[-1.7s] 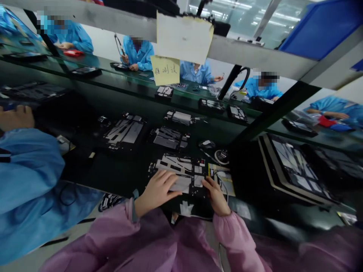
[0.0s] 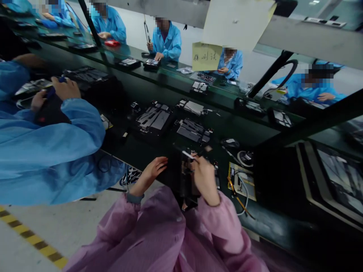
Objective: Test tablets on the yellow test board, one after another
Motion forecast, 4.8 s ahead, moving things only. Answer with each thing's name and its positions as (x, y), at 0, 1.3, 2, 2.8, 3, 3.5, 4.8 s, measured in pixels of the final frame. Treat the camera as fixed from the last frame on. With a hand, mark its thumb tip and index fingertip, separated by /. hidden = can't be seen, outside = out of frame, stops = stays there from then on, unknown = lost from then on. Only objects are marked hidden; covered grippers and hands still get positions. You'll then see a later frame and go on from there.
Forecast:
black tablet: (186, 178) (190, 168) (190, 172) (188, 160) stops
white USB cable: (246, 193) (246, 193) (246, 193) (230, 215) (227, 216) stops
left hand: (157, 157)/(166, 158) (172, 156)/(170, 150) (174, 176)/(175, 164) (225, 179)/(226, 176) (225, 175)/(228, 172) (231, 174)/(235, 173) (230, 176)/(227, 178)
right hand: (195, 161)/(189, 159) (220, 174)/(216, 169) (222, 179)/(218, 170) (247, 191)/(243, 188) (244, 193)/(240, 187) (238, 184)/(233, 177) (236, 184)/(230, 177)

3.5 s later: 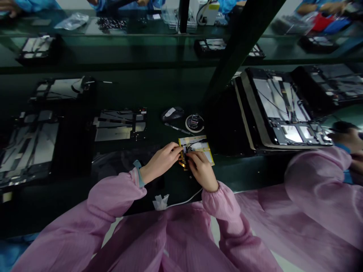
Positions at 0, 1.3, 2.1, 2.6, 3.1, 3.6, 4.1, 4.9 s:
left hand: (180, 154)/(184, 149) (179, 157)/(179, 159) stops

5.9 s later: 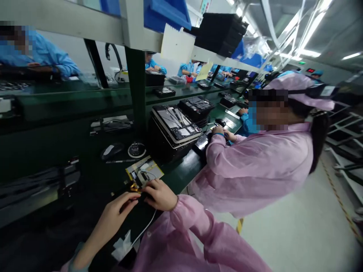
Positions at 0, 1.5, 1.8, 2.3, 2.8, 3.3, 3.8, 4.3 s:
orange flex cable: (135, 187) (130, 187) (128, 197) (129, 189) (130, 182) stops
left hand: (135, 199)/(139, 197) (133, 194)/(133, 194) (123, 195)/(123, 196) (125, 193)/(122, 194) (129, 188)/(131, 188) (128, 189)/(131, 190) stops
right hand: (142, 202)/(141, 190) (129, 200)/(132, 201) (121, 187)/(125, 188) (126, 194)/(128, 196) (135, 183)/(132, 187) (134, 185)/(130, 189) stops

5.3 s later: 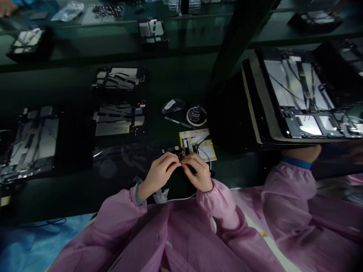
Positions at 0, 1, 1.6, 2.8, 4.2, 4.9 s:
left hand: (179, 164)/(179, 165) (178, 164)/(180, 166) (106, 173)/(101, 164) (85, 160)/(100, 158) (81, 160)/(97, 153) (75, 160)/(100, 153)
right hand: (184, 164)/(179, 164) (183, 165)/(182, 167) (203, 141)/(199, 136) (155, 195)/(141, 190) (101, 155)/(99, 145) (144, 222)/(139, 226)

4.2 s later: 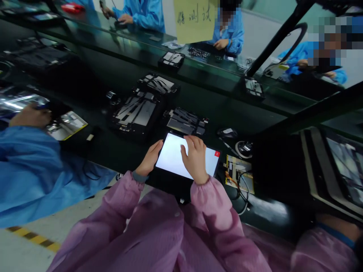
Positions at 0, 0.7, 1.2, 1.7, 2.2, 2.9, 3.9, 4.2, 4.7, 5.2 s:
white USB cable: (247, 200) (247, 200) (247, 200) (247, 200) (247, 200) (247, 200) (247, 200) (247, 200) (247, 200) (239, 214)
right hand: (184, 146)/(184, 138) (206, 214)/(201, 215) (212, 217)/(214, 205) (209, 196)/(213, 184) (210, 196)/(215, 183) (212, 191)/(213, 180) (213, 174)/(217, 163) (201, 183)/(201, 172) (185, 187)/(184, 176) (256, 197)/(252, 192)

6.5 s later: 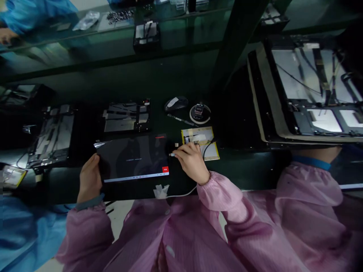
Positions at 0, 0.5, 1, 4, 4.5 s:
black tablet: (133, 158) (137, 157) (140, 155) (139, 159) (139, 159)
white USB cable: (190, 192) (188, 192) (184, 195) (181, 197) (181, 197)

